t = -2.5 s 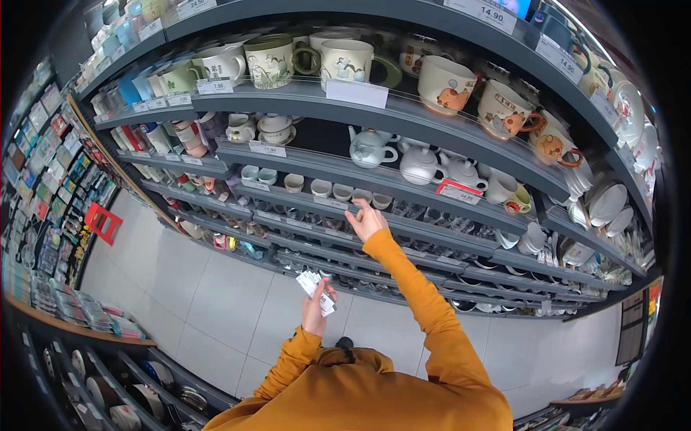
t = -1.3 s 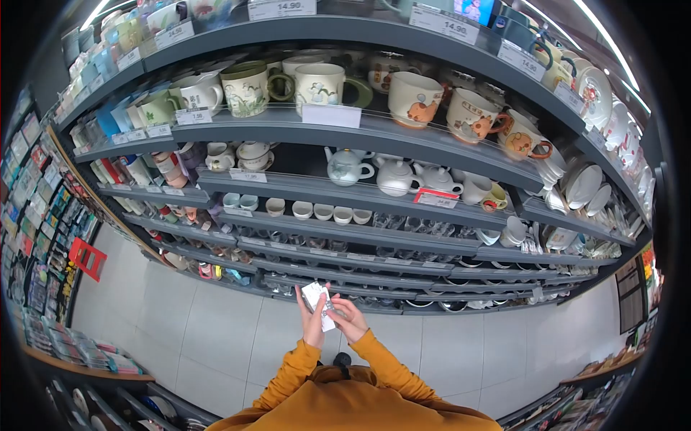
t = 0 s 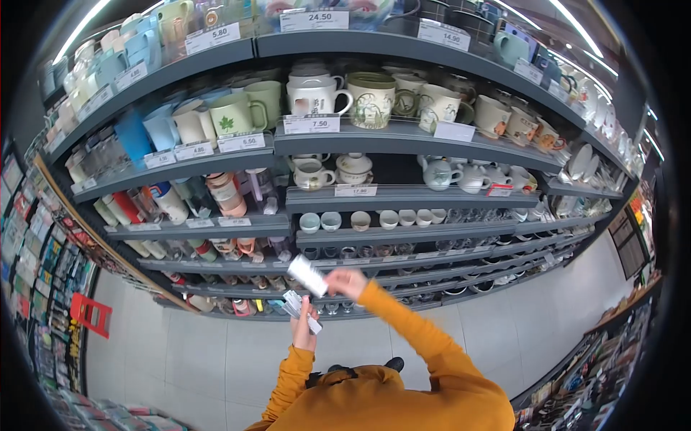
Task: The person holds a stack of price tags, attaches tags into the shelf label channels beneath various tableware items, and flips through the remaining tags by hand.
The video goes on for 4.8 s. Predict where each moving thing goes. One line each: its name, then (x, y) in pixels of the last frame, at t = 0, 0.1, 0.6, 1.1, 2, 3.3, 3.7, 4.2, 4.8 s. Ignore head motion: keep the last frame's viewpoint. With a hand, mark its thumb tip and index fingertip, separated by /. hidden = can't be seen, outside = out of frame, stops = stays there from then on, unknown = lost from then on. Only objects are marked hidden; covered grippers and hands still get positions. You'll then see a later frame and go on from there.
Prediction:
stack of white price tags: (302, 311) (307, 307) (325, 325) (337, 341) (402, 360) (331, 367) (300, 330) (246, 289) (272, 322)
white price tag: (308, 276) (303, 299) hidden hidden hidden hidden hidden hidden hidden
17.90 price tag: (355, 191) (355, 191) (355, 191) (357, 187) (397, 349) hidden hidden hidden hidden
7.50 price tag: (311, 124) (311, 124) (311, 124) (311, 124) (311, 124) (326, 209) (330, 257) (266, 274) (281, 321)
blank white tag: hidden hidden hidden hidden hidden hidden (316, 262) (313, 194) (311, 115)
left hand: (305, 301)/(307, 297) (309, 298)/(312, 292) (327, 314)/(337, 311) (337, 330)/(347, 324) (407, 353)/(409, 347) (322, 358)/(340, 350) (296, 314)/(311, 314) (255, 274)/(254, 261) (272, 311)/(281, 301)
right hand: (328, 280)/(326, 280) (323, 309)/(322, 311) (377, 208)/(381, 201) (377, 183)/(380, 180) (418, 357)/(417, 356) (357, 213)/(360, 208) (349, 266)/(345, 266) (279, 277)/(279, 267) (329, 107)/(328, 102)

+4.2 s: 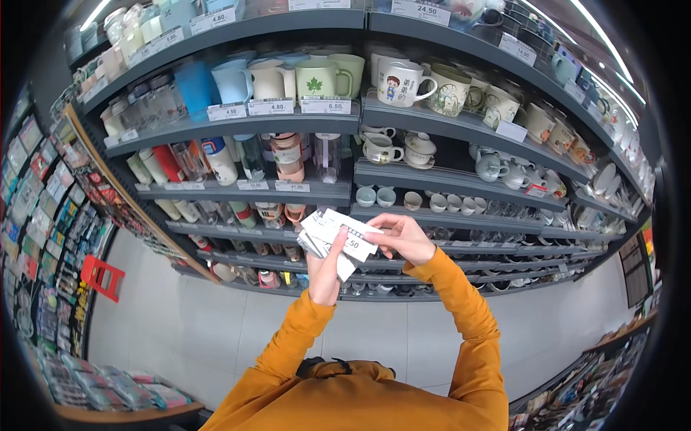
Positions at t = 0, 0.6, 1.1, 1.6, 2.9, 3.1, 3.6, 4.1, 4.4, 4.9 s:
stack of white price tags: (329, 248) (341, 286) (354, 289) (360, 278) (366, 341) (361, 335) (314, 286) (263, 271) (230, 252) (214, 232)
7.50 price tag: (348, 235) (348, 286) (358, 287) hidden hidden hidden hidden hidden hidden hidden
blank white tag: (396, 165) (398, 93) (399, 101) stops
left hand: (344, 232)/(339, 220) (345, 275)/(351, 265) (358, 278)/(360, 267) (363, 269)/(365, 263) (375, 338)/(378, 323) (363, 327)/(377, 325) (306, 277)/(324, 264) (258, 262)/(270, 258) (225, 241)/(241, 236) (207, 224)/(223, 220)
right hand: (369, 237)/(365, 229) (423, 89)/(419, 84) (425, 95)/(418, 90) (380, 282)/(382, 283) (341, 99)/(343, 96) (342, 94)/(342, 99) (334, 288)/(332, 291) (299, 183)/(303, 181) (286, 188)/(287, 189) (244, 189)/(251, 187)

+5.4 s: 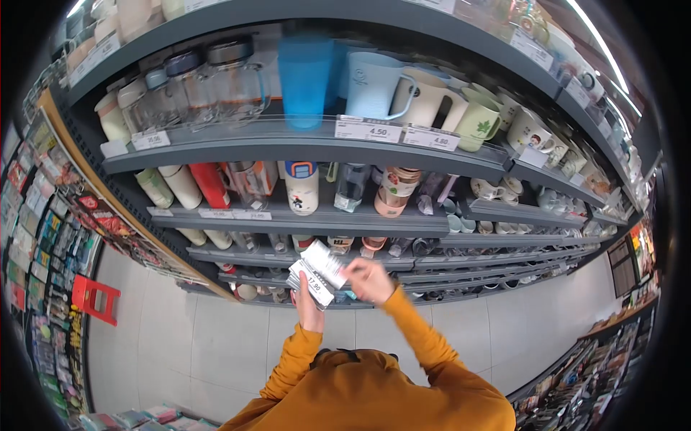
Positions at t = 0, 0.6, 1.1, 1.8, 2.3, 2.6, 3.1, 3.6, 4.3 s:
stack of white price tags: (312, 282) (338, 285) (346, 298) (381, 321) (387, 363) (370, 374) (275, 337) (195, 298) (187, 286)
4.80 price tag: (431, 139) (426, 138) (434, 174) hidden hidden hidden hidden hidden hidden
left hand: (301, 274)/(313, 265) (341, 280)/(346, 272) (349, 291)/(353, 283) (384, 318)/(393, 307) (384, 355)/(367, 333) (375, 362)/(361, 347) (275, 329)/(257, 307) (193, 280)/(198, 271) (187, 273)/(190, 260)
right hand: (344, 269)/(349, 275) (449, 140)/(450, 133) (458, 189)/(457, 187) (393, 340)/(395, 336) (399, 365)/(389, 361) (381, 371)/(371, 370) (290, 346)/(287, 330) (250, 212)/(256, 210) (187, 263)/(192, 260)

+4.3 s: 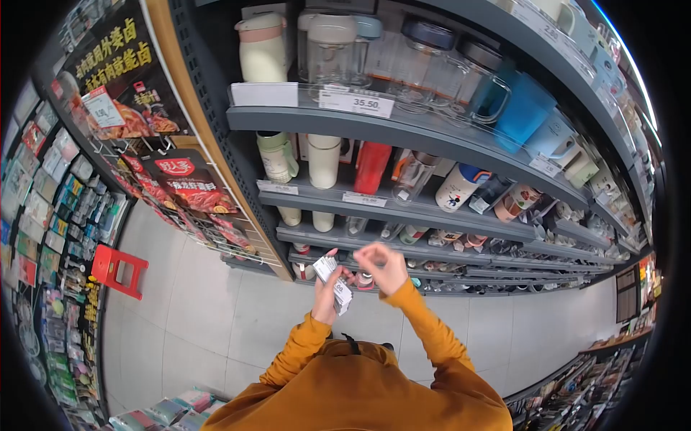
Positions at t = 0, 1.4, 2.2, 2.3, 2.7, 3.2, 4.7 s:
stack of white price tags: (334, 282) (277, 307) (320, 290) (327, 296) (338, 296) (348, 294) (438, 321)
left hand: (340, 267)/(332, 250) (271, 290)/(269, 282) (327, 277)/(329, 276) (334, 283)/(336, 283) (345, 283)/(348, 284) (354, 280)/(353, 277) (444, 306)/(438, 301)
right hand: (355, 259)/(358, 254) (294, 229)/(294, 227) (369, 254)/(372, 251) (381, 247)/(384, 246) (385, 243)/(388, 242) (358, 293)/(356, 290) (465, 284)/(465, 278)

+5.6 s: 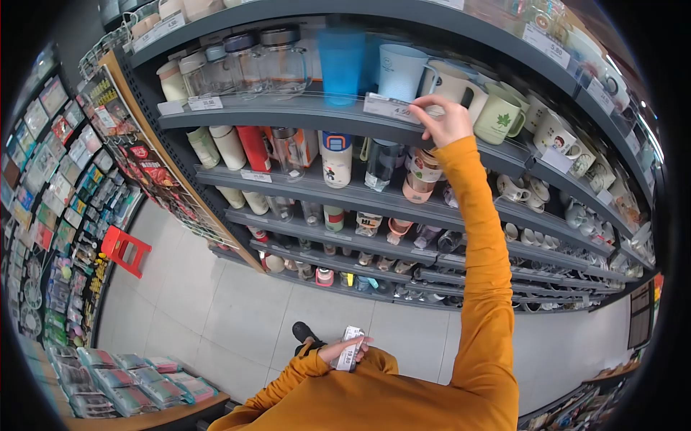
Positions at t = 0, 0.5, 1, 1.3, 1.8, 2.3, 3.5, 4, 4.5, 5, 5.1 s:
stack of white price tags: (350, 349) (305, 289) (231, 268) (210, 264) (216, 251) (209, 269) (217, 258) (234, 259) (253, 274) (304, 284) (331, 294)
35.50 price tag: (205, 102) (205, 102) (205, 102) (204, 103) (222, 235) hidden hidden hidden hidden hidden hidden
white price tag: (256, 176) (256, 176) (256, 176) (256, 176) (256, 176) (256, 176) (254, 174) (243, 262) hidden hidden hidden
white price tag: hidden hidden hidden hidden hidden hidden hidden hidden hidden (338, 255) (338, 282)
left hand: (359, 334)/(368, 337) (297, 273)/(319, 269) (223, 251)/(240, 246) (206, 250)/(221, 249) (210, 234)/(225, 239) (209, 257)/(218, 259) (216, 247)/(226, 249) (230, 246)/(244, 252) (257, 263)/(265, 268) (305, 274)/(313, 276) (331, 285)/(337, 286)
right hand: (415, 107)/(417, 108) (324, 286)/(323, 283) (215, 140)/(220, 130) (202, 97)/(211, 96) (223, 240)/(226, 245) (256, 220)/(263, 213) (254, 171)/(261, 171) (241, 259)/(245, 265) (338, 240)/(344, 233) (343, 262)/(344, 265) (348, 292)/(349, 293)

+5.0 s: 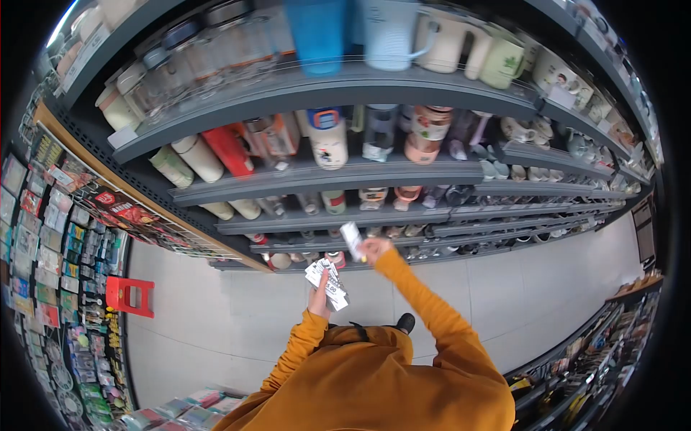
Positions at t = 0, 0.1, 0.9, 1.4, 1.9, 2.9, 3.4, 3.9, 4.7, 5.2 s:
stack of white price tags: (327, 283) (359, 285) (466, 289) (453, 296) (445, 302) (516, 326) (553, 339) (581, 300) (611, 294) (621, 286)
white price tag: (352, 240) (362, 270) hidden hidden hidden hidden hidden hidden hidden hidden
left hand: (326, 273)/(333, 271) (357, 275)/(363, 274) (474, 271)/(467, 259) (463, 284)/(456, 268) (456, 299)/(449, 277) (517, 322)/(516, 312) (555, 331)/(553, 326) (582, 298)/(580, 295) (610, 289)/(606, 293) (622, 280)/(618, 286)
right hand: (360, 247)/(362, 249) (376, 277)/(377, 278) (471, 291)/(458, 292) (456, 233)/(456, 226) (441, 208)/(443, 208) (520, 334)/(532, 310) (551, 352)/(565, 323) (580, 310)/(588, 286) (612, 300)/(617, 283) (620, 291)/(625, 274)

